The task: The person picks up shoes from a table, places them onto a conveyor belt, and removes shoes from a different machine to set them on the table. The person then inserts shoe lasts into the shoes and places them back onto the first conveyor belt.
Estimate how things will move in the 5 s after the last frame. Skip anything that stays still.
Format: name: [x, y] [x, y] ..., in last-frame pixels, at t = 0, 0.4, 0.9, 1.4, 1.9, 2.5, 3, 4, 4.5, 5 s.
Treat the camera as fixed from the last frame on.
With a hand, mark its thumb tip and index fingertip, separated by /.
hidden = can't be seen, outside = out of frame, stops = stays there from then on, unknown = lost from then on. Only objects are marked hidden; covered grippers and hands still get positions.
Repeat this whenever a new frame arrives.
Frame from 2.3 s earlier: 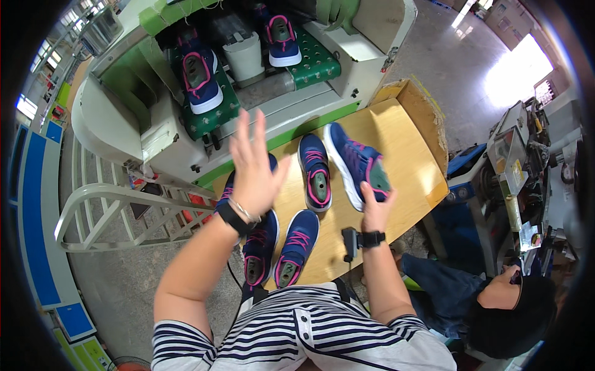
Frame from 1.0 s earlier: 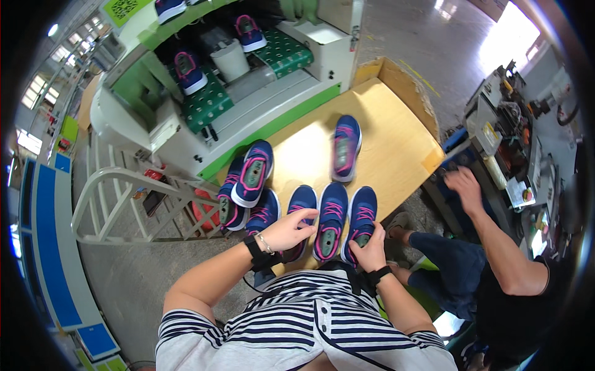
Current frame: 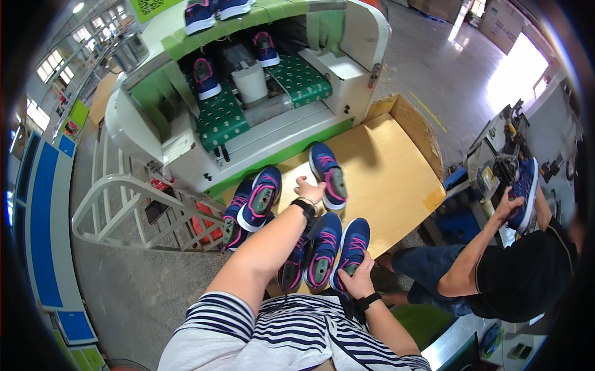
navy sneaker with pink laces: [351, 253] [351, 256] [352, 253] [351, 253] [352, 253] [351, 252] [349, 251] [342, 294] outside outside
navy sneaker with pink laces: [327, 174] [331, 177] [299, 211] [287, 214] stops
navy sneaker with pink laces: hidden hidden hidden hidden [361, 145] [363, 152] [382, 169] [318, 273] outside outside
left hand: [326, 182]/[298, 180] [350, 191]/[314, 173] [291, 216]/[277, 185] [297, 254]/[301, 235] [314, 212]/[313, 188] [362, 171]/[339, 151] [375, 177]/[371, 159] [295, 258]/[315, 236] outside outside
right hand: [341, 272]/[366, 251] [340, 274]/[366, 254] [341, 271]/[366, 252] [341, 271]/[367, 251] [340, 272]/[364, 252] [335, 276]/[360, 258] [332, 273]/[356, 255] [336, 299]/[350, 301] outside outside

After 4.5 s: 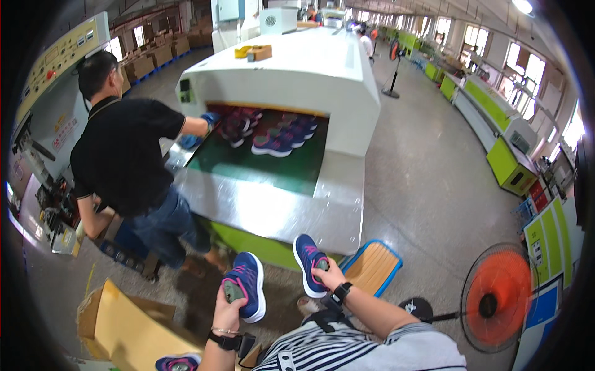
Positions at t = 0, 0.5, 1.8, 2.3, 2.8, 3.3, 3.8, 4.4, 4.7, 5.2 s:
navy sneaker with pink laces: [311, 264] [344, 227] hidden hidden hidden hidden hidden hidden hidden hidden
navy sneaker with pink laces: hidden hidden [174, 362] [178, 361] outside hidden hidden hidden hidden hidden
navy sneaker with pink laces: [245, 285] [325, 223] hidden hidden hidden hidden hidden hidden hidden hidden
navy sneaker with pink laces: hidden [136, 358] [136, 358] [156, 369] hidden hidden hidden hidden hidden hidden
navy sneaker with pink laces: hidden hidden hidden hidden hidden hidden outside outside [151, 358] outside
left hand: [246, 302]/[233, 279] [329, 251]/[319, 236] outside [150, 361]/[167, 367] unknown
right hand: [311, 270]/[322, 258] [342, 241]/[352, 228] [191, 357]/[169, 344] [200, 360]/[178, 349] [140, 368]/[128, 357] unknown

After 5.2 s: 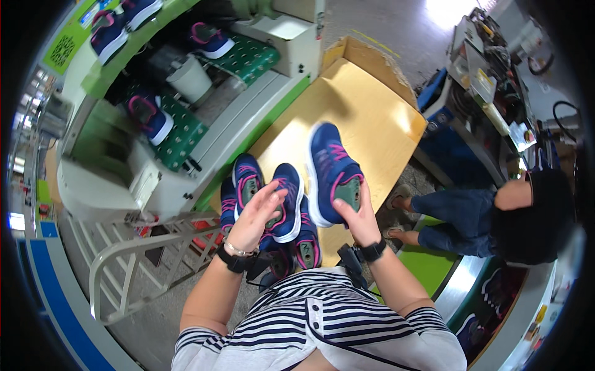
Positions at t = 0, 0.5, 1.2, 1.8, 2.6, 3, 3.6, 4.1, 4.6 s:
navy sneaker with pink laces: [247, 185] [247, 185] [247, 185] [247, 185] [250, 178] [252, 174] [347, 206] [325, 190] [225, 57]
navy sneaker with pink laces: [285, 201] [280, 198] [228, 57] [174, 44] stops
navy sneaker with pink laces: [333, 174] [193, 165] [176, 145] [154, 127] stops
navy sneaker with pink laces: hidden hidden hidden [290, 158] [228, 173] [215, 219] [219, 156] [199, 154] [186, 150]
left hand: [272, 196]/[277, 184] [173, 167]/[212, 147] [184, 180]/[207, 161] [184, 184]/[202, 166] [192, 215]/[222, 187] [189, 251]/[217, 216] [196, 177]/[224, 152] [188, 186]/[209, 167] [175, 190]/[201, 169]
right hand: [335, 202]/[357, 172] [272, 229]/[273, 191] [261, 84]/[261, 46] [297, 170]/[298, 148] [288, 184]/[288, 141] [245, 195]/[268, 171] [361, 230]/[368, 202] [349, 205]/[359, 177] [231, 69]/[249, 41]

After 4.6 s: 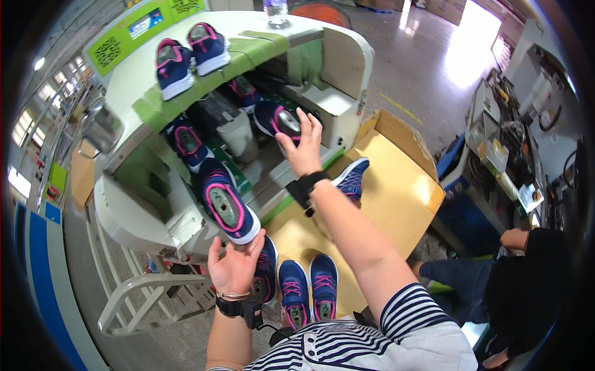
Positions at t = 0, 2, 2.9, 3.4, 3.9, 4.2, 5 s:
navy sneaker with pink laces: [277, 121] hidden hidden [251, 94] hidden hidden hidden
navy sneaker with pink laces: [226, 199] hidden hidden [195, 146] hidden hidden hidden
navy sneaker with pink laces: [349, 183] [344, 274] [358, 291] stops
navy sneaker with pink laces: hidden hidden [301, 217] [301, 217] [301, 217] [301, 217] [323, 217]
left hand: [214, 237]/[242, 223] [252, 255]/[250, 245] [269, 249]/[267, 247] [271, 260]/[272, 255] [273, 262]/[272, 256] [286, 220]/[276, 212] [315, 221]/[316, 200]
right hand: [282, 134]/[302, 110] [326, 284]/[343, 268] [339, 294]/[362, 282] [345, 300]/[368, 289] [339, 297]/[361, 289] [339, 295]/[361, 284] [339, 301]/[357, 288]

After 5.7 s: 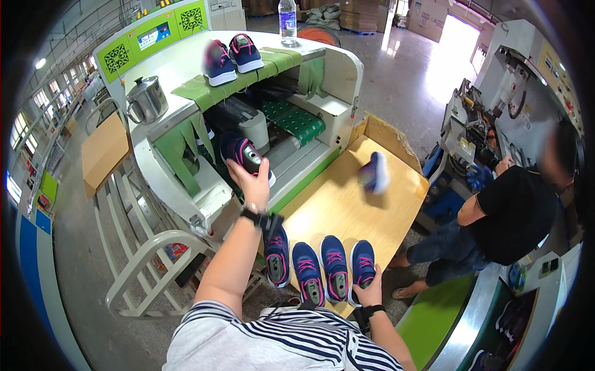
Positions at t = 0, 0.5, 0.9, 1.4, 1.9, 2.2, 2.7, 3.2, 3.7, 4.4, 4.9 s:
navy sneaker with pink laces: [363, 269] [330, 142] [274, 114] [274, 114] [274, 114] [274, 114] [274, 114] [274, 114] [274, 114] [274, 114] hidden
navy sneaker with pink laces: [244, 156] [233, 145] stops
navy sneaker with pink laces: hidden [304, 202] [304, 202] [346, 198] [362, 267] [366, 267] [367, 275] [368, 276] [368, 267] [370, 265] [380, 229]
navy sneaker with pink laces: hidden hidden hidden hidden hidden hidden hidden [369, 197] [369, 197] [356, 195] [334, 189]
left hand: [265, 161]/[228, 159] [306, 266]/[298, 251] [302, 268]/[293, 255] [305, 267]/[300, 255] [301, 264]/[297, 255] [301, 264]/[297, 257] [300, 264]/[296, 257] [300, 264]/[297, 257] [300, 264]/[298, 257] [347, 200]/[339, 170] [319, 199]/[316, 191]
right hand: [356, 286]/[380, 264] [336, 167]/[357, 139] [279, 168]/[285, 139] [347, 217]/[366, 198] [355, 290]/[378, 271] [357, 281]/[378, 269] [352, 297]/[377, 286] [351, 298]/[376, 288] [360, 276]/[381, 266] [354, 287]/[378, 270] [376, 249]/[391, 233]

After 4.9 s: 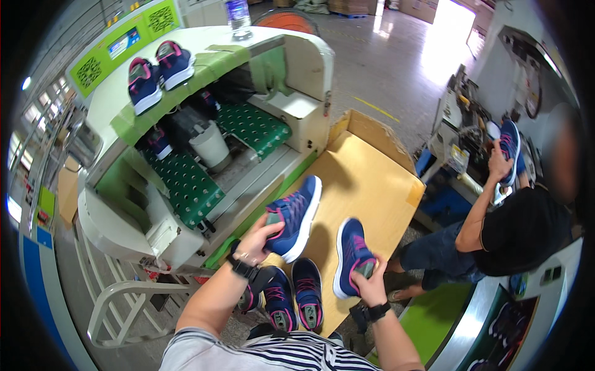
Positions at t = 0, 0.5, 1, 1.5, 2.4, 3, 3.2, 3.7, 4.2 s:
navy sneaker with pink laces: [308, 293] [308, 293] [306, 296] [308, 290] [332, 286] [343, 276] [343, 275] [343, 276] [340, 284]
navy sneaker with pink laces: [354, 259] [220, 116] [204, 136] stops
navy sneaker with pink laces: [293, 218] [176, 177] [154, 189] stops
navy sneaker with pink laces: hidden hidden hidden hidden [337, 188] [335, 186] [345, 208] [323, 253] [313, 283]
left hand: [282, 224]/[282, 210] [193, 172]/[165, 166] [241, 238]/[206, 215] [254, 279]/[250, 266] [259, 253]/[243, 230] [314, 208]/[310, 185] [320, 199]/[328, 175] [319, 269]/[315, 247] [309, 287]/[302, 266]
right hand: [353, 274]/[373, 254] [251, 145]/[250, 108] [304, 319]/[313, 289] [305, 308]/[322, 284] [328, 302]/[348, 280] [325, 297]/[346, 277] [325, 296]/[346, 276] [331, 289]/[350, 278] [331, 294]/[356, 276]

